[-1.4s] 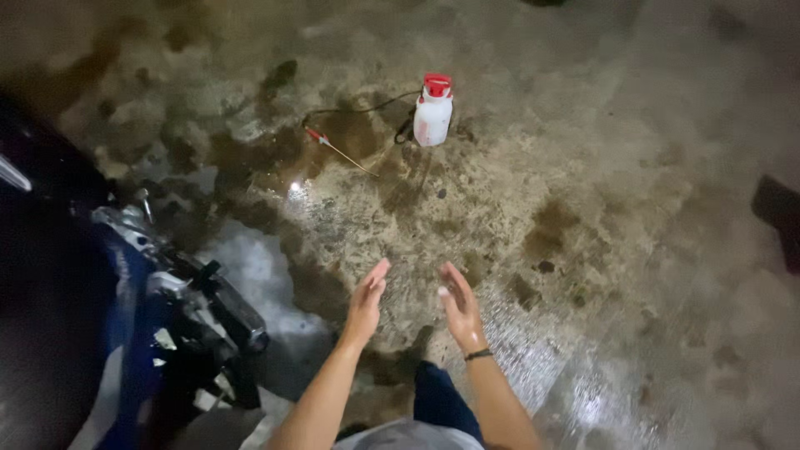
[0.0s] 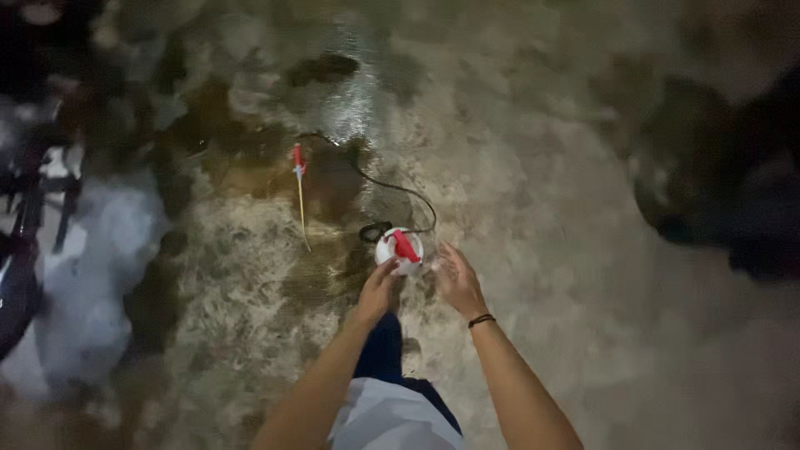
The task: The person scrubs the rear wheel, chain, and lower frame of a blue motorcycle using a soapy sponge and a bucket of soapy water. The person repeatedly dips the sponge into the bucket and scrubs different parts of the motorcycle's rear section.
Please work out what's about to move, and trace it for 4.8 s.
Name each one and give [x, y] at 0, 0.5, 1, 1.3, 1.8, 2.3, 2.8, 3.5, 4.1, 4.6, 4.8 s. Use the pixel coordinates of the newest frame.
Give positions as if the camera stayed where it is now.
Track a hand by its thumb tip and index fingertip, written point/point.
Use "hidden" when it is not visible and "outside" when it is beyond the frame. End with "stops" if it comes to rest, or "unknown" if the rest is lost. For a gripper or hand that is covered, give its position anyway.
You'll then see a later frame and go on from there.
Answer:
brass spray wand with red grip and black hose: [300, 188] [300, 188] [300, 188] [300, 188] [300, 188] [313, 179] [345, 209] [357, 103] [348, 111] [335, 61] [354, 68]
left hand: [393, 275]/[396, 261] [418, 233]/[414, 224] [429, 225]/[418, 217] [428, 233]/[420, 229] [392, 157]/[404, 162] [423, 166]/[434, 169] [404, 130]/[406, 130] [351, 75]/[366, 72] [385, 94]/[402, 96] [399, 69]/[395, 63] [414, 83]/[396, 76]
right hand: [436, 266]/[441, 242] [452, 208]/[450, 193] [439, 233]/[442, 239] [431, 218]/[429, 224] [410, 185]/[407, 196] [400, 107]/[390, 117] [422, 129]/[413, 151] [398, 104]/[392, 121] [378, 22]/[365, 34] [396, 22]/[386, 45] [372, 50]/[366, 24]

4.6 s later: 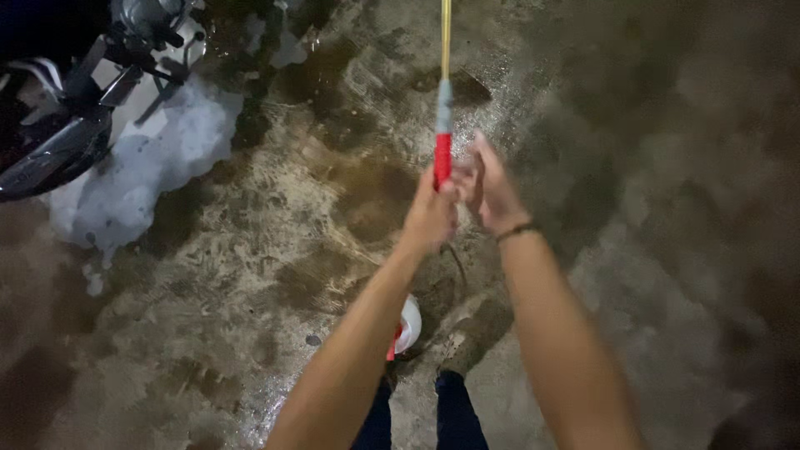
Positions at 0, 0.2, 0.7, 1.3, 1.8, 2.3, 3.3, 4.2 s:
white pump sprayer tank with red handle: [404, 325] [404, 325] [404, 325] [392, 318] [387, 323] [386, 304] stops
brass spray wand with red grip and black hose: [445, 94] [461, 112] [428, 216] [422, 294] [431, 303] [430, 309] [423, 318] [421, 311]
left hand: [451, 191]/[457, 176] [460, 219]/[449, 191] [401, 308]/[391, 297] [398, 345]/[387, 329] [395, 354]/[386, 353] [392, 336]/[387, 336] [390, 317]/[393, 329] [384, 314]/[383, 327]
right hand: [481, 136]/[464, 145] [428, 153]/[450, 111] [422, 257]/[427, 232] [422, 326]/[418, 309] [430, 336]/[429, 321] [433, 334]/[430, 321] [427, 340]/[425, 323] [427, 334]/[424, 317]

